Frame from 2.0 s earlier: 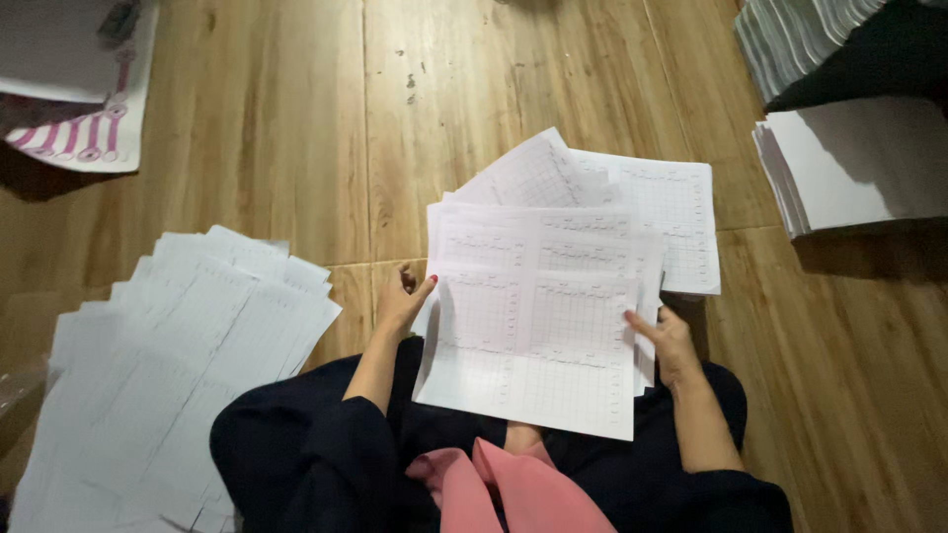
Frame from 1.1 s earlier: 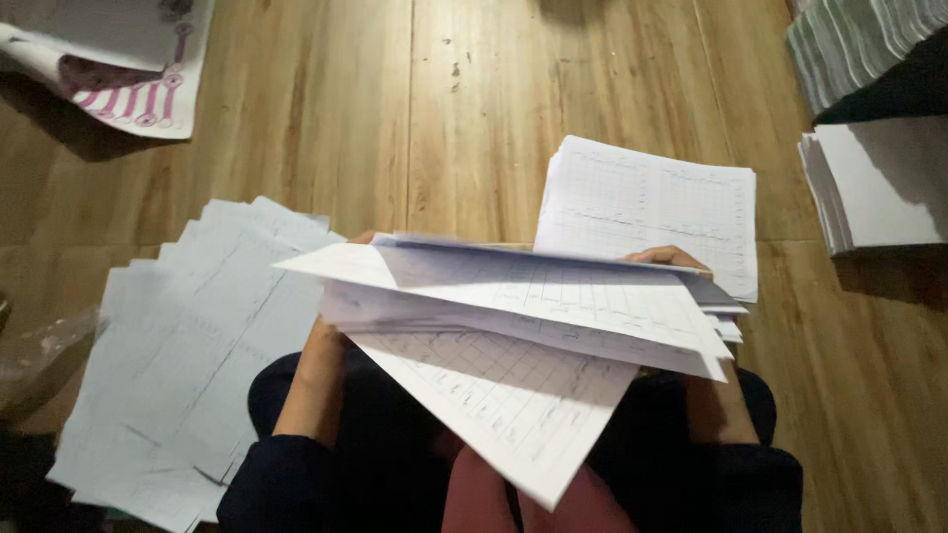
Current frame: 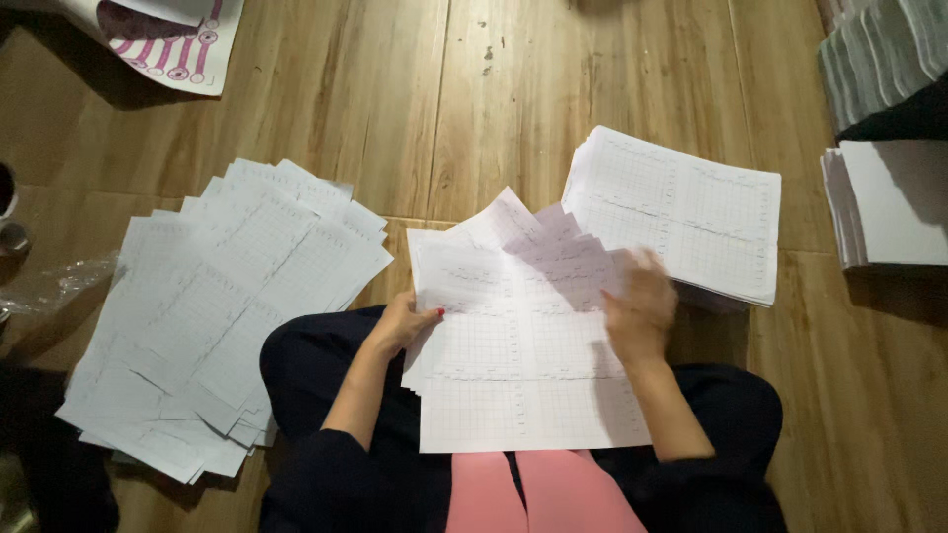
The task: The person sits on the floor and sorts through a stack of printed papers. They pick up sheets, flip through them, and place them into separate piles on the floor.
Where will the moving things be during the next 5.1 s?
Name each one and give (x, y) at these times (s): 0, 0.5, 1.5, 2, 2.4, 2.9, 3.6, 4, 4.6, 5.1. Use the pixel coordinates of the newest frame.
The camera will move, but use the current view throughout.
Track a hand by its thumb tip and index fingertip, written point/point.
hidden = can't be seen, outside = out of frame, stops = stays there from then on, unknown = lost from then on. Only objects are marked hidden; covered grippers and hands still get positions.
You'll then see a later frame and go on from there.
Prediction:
bunch of printed sheets: (526, 333) (511, 338) (525, 323) (519, 324) (535, 336) (525, 303) (518, 276) (523, 257) (547, 264) (539, 296)
left hand: (451, 319)/(446, 313) (445, 324)/(446, 319) (418, 263)/(444, 295) (402, 253)/(454, 278) (431, 275)/(434, 291) (430, 298)/(430, 291) (424, 278)/(414, 262) (439, 283)/(423, 262) (426, 291)/(416, 278) (447, 331)/(431, 277)
right hand: (609, 297)/(626, 262) (530, 289)/(529, 263) (564, 258)/(555, 241) (553, 268)/(542, 242) (651, 318)/(706, 291) (607, 347)/(623, 339) (593, 316)/(608, 290) (597, 312)/(608, 301) (634, 305)/(644, 294) (605, 317)/(621, 307)

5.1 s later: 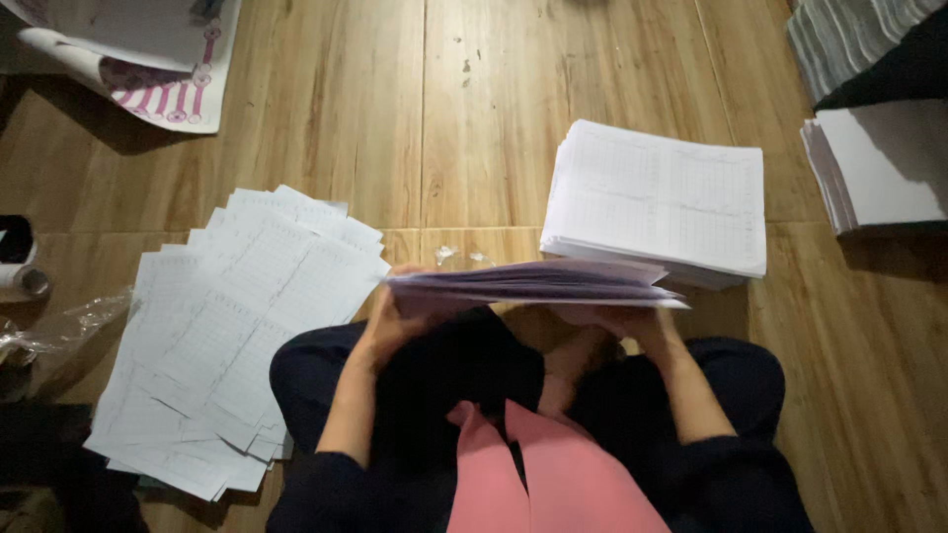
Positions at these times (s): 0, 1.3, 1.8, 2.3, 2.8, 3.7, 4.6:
bunch of printed sheets: (530, 286) (519, 260) (517, 277) (517, 271) (522, 251) (514, 271) (529, 273)
left hand: (445, 327)/(426, 277) (452, 290)/(429, 259) (458, 280)/(439, 270) (464, 285)/(442, 260) (440, 276)/(425, 255) (442, 296)/(425, 286) (410, 257)/(422, 268)
right hand: (596, 299)/(612, 290) (579, 288)/(608, 265) (568, 299)/(582, 280) (581, 281)/(593, 266) (595, 281)/(604, 268) (636, 249)/(625, 247) (652, 253)/(635, 257)

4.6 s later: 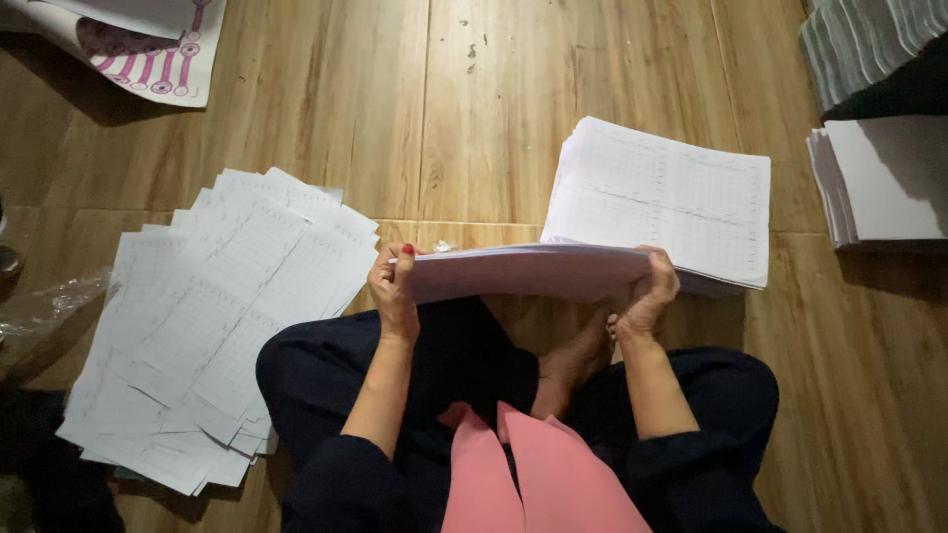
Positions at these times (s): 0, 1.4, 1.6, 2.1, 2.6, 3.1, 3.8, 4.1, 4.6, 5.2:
bunch of printed sheets: (530, 272) (529, 275) (521, 277) (536, 277) (539, 282) (554, 262) (654, 208) (657, 226) (646, 209) (646, 209)
bunch of printed sheets: (237, 303) (237, 303) (237, 303) (237, 303) (237, 303) (237, 303) (237, 303) (237, 303) (237, 303) (268, 312)
left hand: (408, 251)/(420, 262) (406, 255)/(419, 264) (400, 256)/(414, 266) (401, 256)/(416, 264) (448, 308)/(419, 261) (439, 283)/(422, 264) (601, 200)/(577, 173) (623, 202)/(568, 178) (431, 211)/(380, 190) (198, 420)/(166, 453)
right hand: (657, 258)/(638, 260) (655, 265)/(640, 260) (649, 267)/(635, 256) (673, 261)/(644, 256) (650, 273)/(637, 252) (581, 297)/(590, 295) (778, 244)/(808, 239) (773, 256)/(808, 246) unknown

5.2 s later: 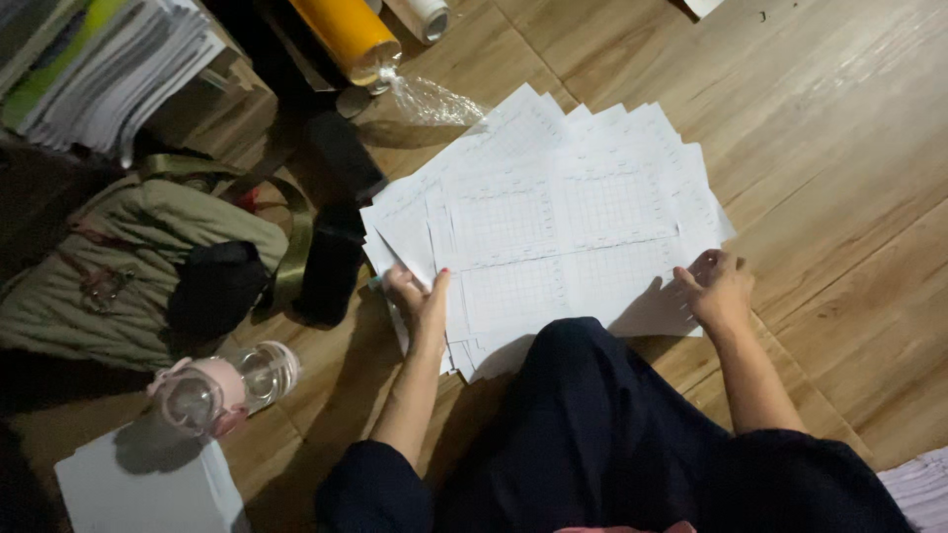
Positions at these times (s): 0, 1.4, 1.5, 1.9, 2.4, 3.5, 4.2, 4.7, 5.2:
bunch of printed sheets: (560, 244) (570, 227) (573, 228) (702, 268) outside (873, 509) (870, 516) (860, 473) outside
left hand: (445, 280)/(401, 275) (479, 259)/(454, 262) (483, 258)/(451, 261) (618, 257)/(638, 251) (833, 425)/(833, 406) (789, 442)/(803, 391) (789, 449)/(793, 413) (775, 415)/(766, 377) outside
right hand: (675, 275)/(711, 263) (676, 302)/(698, 284) (679, 304)/(699, 285) (787, 362)/(850, 339) outside outside outside outside outside

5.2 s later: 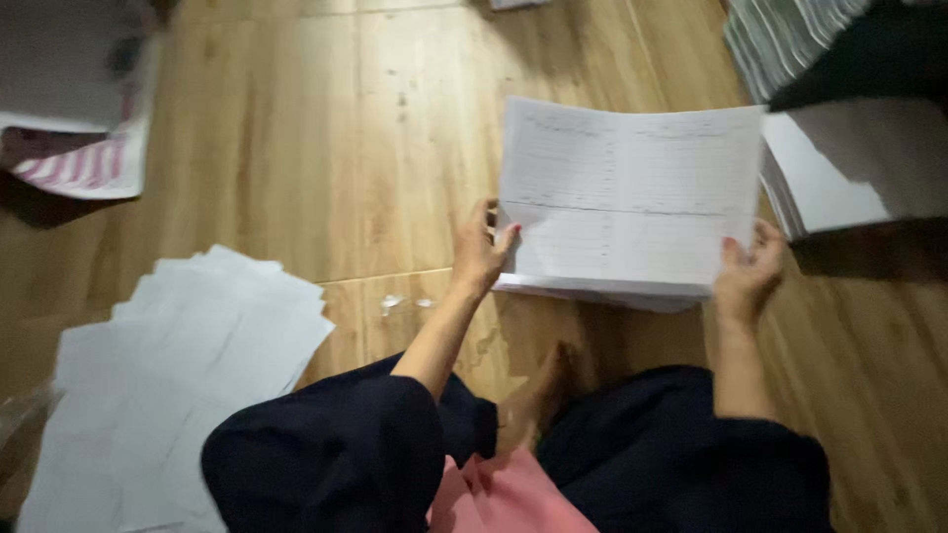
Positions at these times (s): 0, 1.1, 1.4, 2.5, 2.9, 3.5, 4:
bunch of printed sheets: (630, 200) (529, 260) stops
bunch of printed sheets: hidden (215, 390) (215, 390) (188, 432) (95, 377) (430, 276) (446, 271)
left hand: (514, 240)/(504, 219) outside outside (150, 526)/outside (49, 506)/(69, 517) (288, 370)/(288, 361) (367, 349)/(351, 337)
right hand: (725, 256)/(747, 239) (278, 331)/(267, 303) (252, 328)/(259, 283) (258, 358)/(250, 318) (363, 353)/(367, 310) (571, 323)/(571, 309) (578, 339)/(594, 317)

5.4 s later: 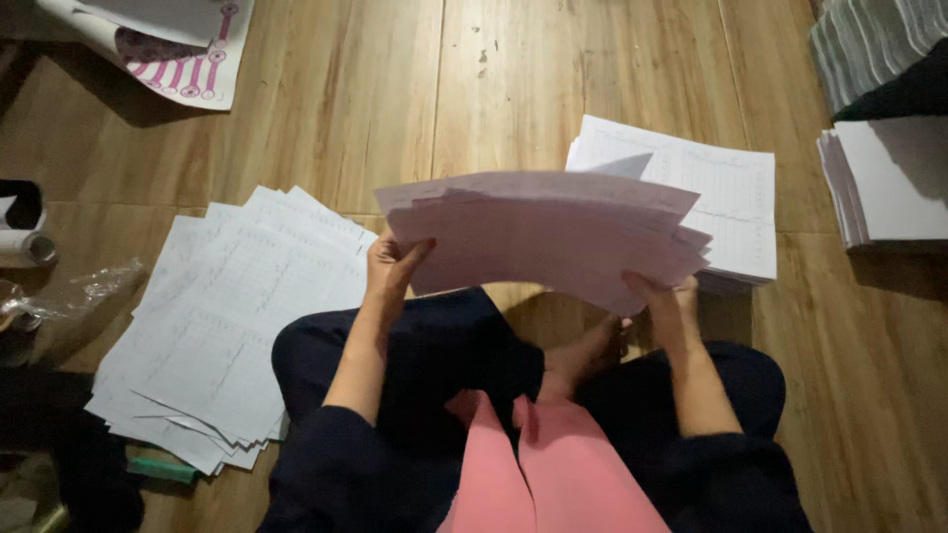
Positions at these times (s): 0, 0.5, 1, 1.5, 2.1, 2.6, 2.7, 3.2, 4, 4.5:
bunch of printed sheets: (541, 237) (541, 262) (557, 273) (572, 253) (543, 304) (609, 262) (683, 210) (672, 213) (579, 198) (579, 198)
left hand: (442, 252)/(427, 233) (436, 278)/(427, 256) (428, 291)/(429, 273) (458, 275)/(452, 266) (464, 286)/(452, 270) (527, 213)/(517, 200) (590, 178)/(576, 164) (598, 200)/(568, 184) (163, 469)/(167, 475) (205, 432)/(195, 455)
right hand: (627, 262)/(640, 262) (611, 294)/(623, 273) (626, 313)/(629, 298) (631, 329)/(626, 297) (607, 307)/(608, 288) (738, 261)/(727, 251) (803, 228)/(813, 217) (759, 255)/(785, 243) (366, 188)/(363, 209) (327, 250)/(355, 246)

